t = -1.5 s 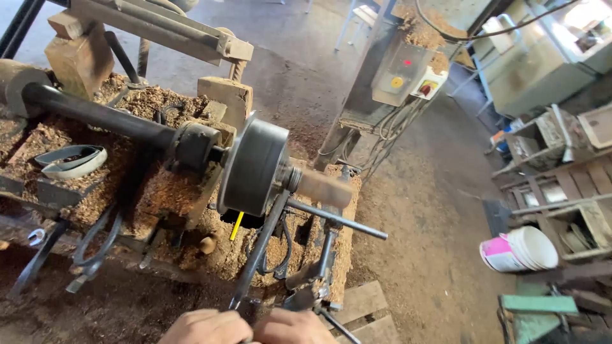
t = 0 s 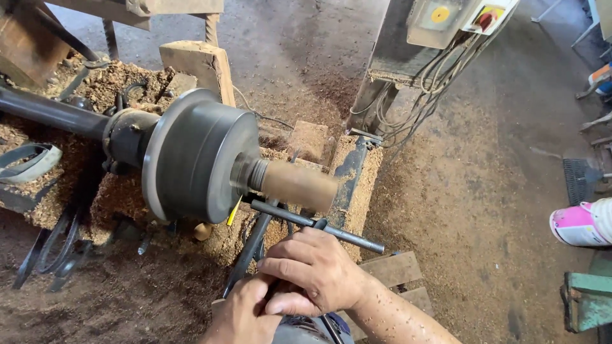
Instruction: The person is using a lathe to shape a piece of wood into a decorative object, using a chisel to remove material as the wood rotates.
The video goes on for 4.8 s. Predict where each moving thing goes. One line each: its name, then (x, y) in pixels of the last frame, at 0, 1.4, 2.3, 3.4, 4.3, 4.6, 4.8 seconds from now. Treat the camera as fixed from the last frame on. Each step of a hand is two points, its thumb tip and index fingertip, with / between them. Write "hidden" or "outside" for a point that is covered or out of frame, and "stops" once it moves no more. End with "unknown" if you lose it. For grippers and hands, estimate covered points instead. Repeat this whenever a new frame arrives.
wood-turning chisel: (278, 285) (271, 280) (265, 276) (257, 272) stops
left hand: (284, 298)/(281, 273) (288, 290)/(282, 274) (273, 290)/(273, 271) (260, 292)/(266, 263) (263, 287)/(265, 270) (263, 283)/(266, 259) (265, 285)/(266, 263)
right hand: (269, 313)/(258, 266) (250, 306)/(245, 265) (237, 301)/(234, 265) (224, 301)/(218, 267) (218, 303)/(211, 268) stops

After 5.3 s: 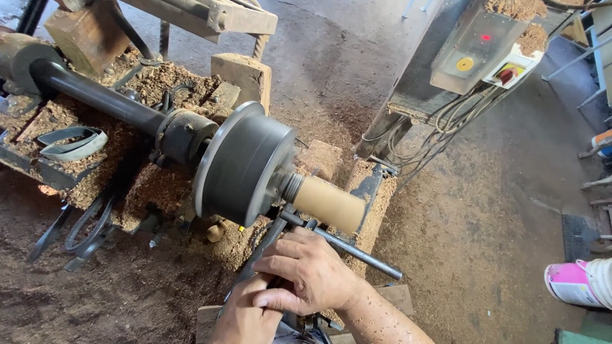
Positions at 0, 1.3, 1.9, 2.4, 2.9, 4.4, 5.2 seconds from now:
left hand: (279, 299)/(276, 292) (276, 297)/(284, 279) (275, 302)/(291, 287) (277, 291)/(281, 266) (286, 304)/(289, 285) (290, 303)/(290, 283) (286, 316)/(297, 306)
right hand: (255, 305)/(253, 269) (257, 303)/(255, 266) (259, 300)/(260, 266) (254, 312)/(246, 267) (258, 322)/(243, 273) (260, 310)/(251, 270) (256, 317)/(258, 268)

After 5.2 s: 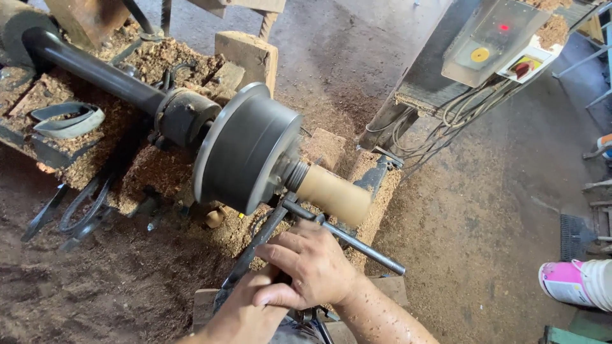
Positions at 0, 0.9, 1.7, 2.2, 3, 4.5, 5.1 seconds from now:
left hand: (284, 304)/(295, 294) (292, 286)/(300, 272) (291, 282)/(302, 266) (289, 281)/(293, 257) (290, 280)/(298, 263) (288, 275)/(297, 259) (292, 280)/(295, 266)
right hand: (255, 307)/(257, 256) (267, 302)/(260, 253) (266, 306)/(265, 253) (265, 305)/(261, 253) stops

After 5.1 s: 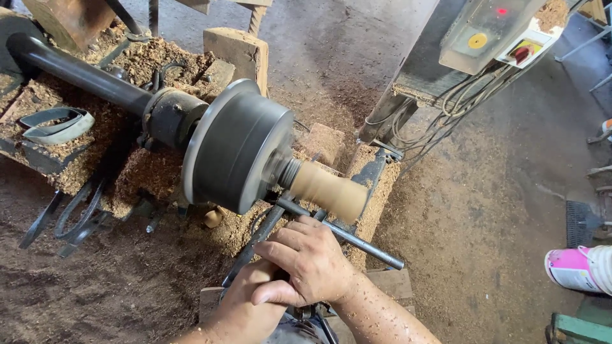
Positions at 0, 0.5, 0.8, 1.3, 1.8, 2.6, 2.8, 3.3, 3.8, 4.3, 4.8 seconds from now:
left hand: (291, 279)/(294, 265) (286, 277)/(288, 251) (284, 282)/(291, 273) (283, 281)/(289, 274) (284, 283)/(289, 267) (282, 283)/(289, 274) (282, 284)/(288, 271) (279, 288)/(291, 277) (281, 284)/(287, 272) (282, 285)/(295, 275) (284, 280)/(294, 264)
right hand: (256, 303)/(258, 254) (254, 305)/(254, 255) (255, 307)/(260, 254) (253, 303)/(260, 252) (252, 303)/(259, 254) (256, 302)/(262, 253) (256, 303)/(262, 254) (259, 302)/(265, 251) (257, 301)/(263, 251) (263, 295)/(271, 244) (265, 293)/(269, 245)

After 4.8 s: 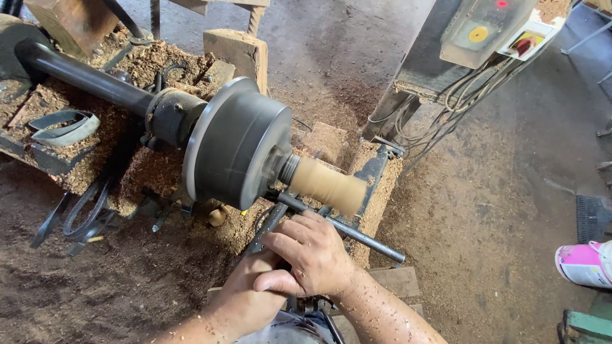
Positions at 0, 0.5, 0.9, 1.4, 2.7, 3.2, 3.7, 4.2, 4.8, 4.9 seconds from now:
wood-turning chisel: (282, 264) (279, 266) (278, 267) (273, 274) (280, 266) stops
left hand: (283, 278)/(293, 263) (280, 275)/(294, 254) (277, 277)/(285, 257) (287, 286)/(292, 283) (296, 283)/(293, 268) (294, 280)/(293, 265) (295, 284)/(294, 270) stops
right hand: (259, 290)/(265, 243) (255, 297)/(258, 246) (253, 302)/(252, 249) (261, 308)/(243, 255) (255, 299)/(245, 254) (255, 298)/(245, 252) (253, 300)/(241, 253) (252, 297)/(243, 252) (254, 298)/(247, 250) (254, 299)/(247, 248)

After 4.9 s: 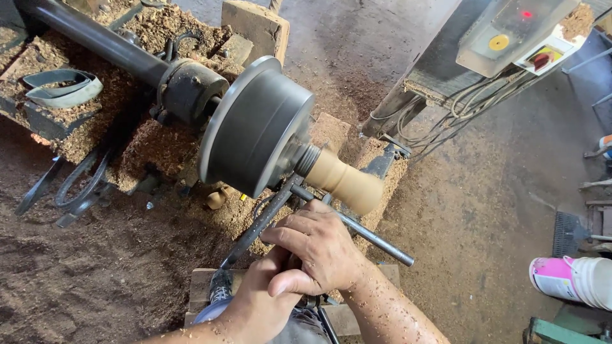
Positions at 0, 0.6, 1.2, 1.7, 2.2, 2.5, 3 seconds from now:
left hand: (299, 282)/(302, 260) (301, 283)/(303, 259) (311, 274)/(308, 254) (312, 273)/(305, 262) (306, 275)/(304, 261) (305, 273)/(307, 258) (297, 271)/(305, 254)
right hand: (275, 296)/(263, 240) (277, 295)/(267, 238) (288, 305)/(273, 236) (285, 295)/(273, 234) (283, 289)/(271, 235) (282, 293)/(274, 233) (279, 292)/(276, 232)

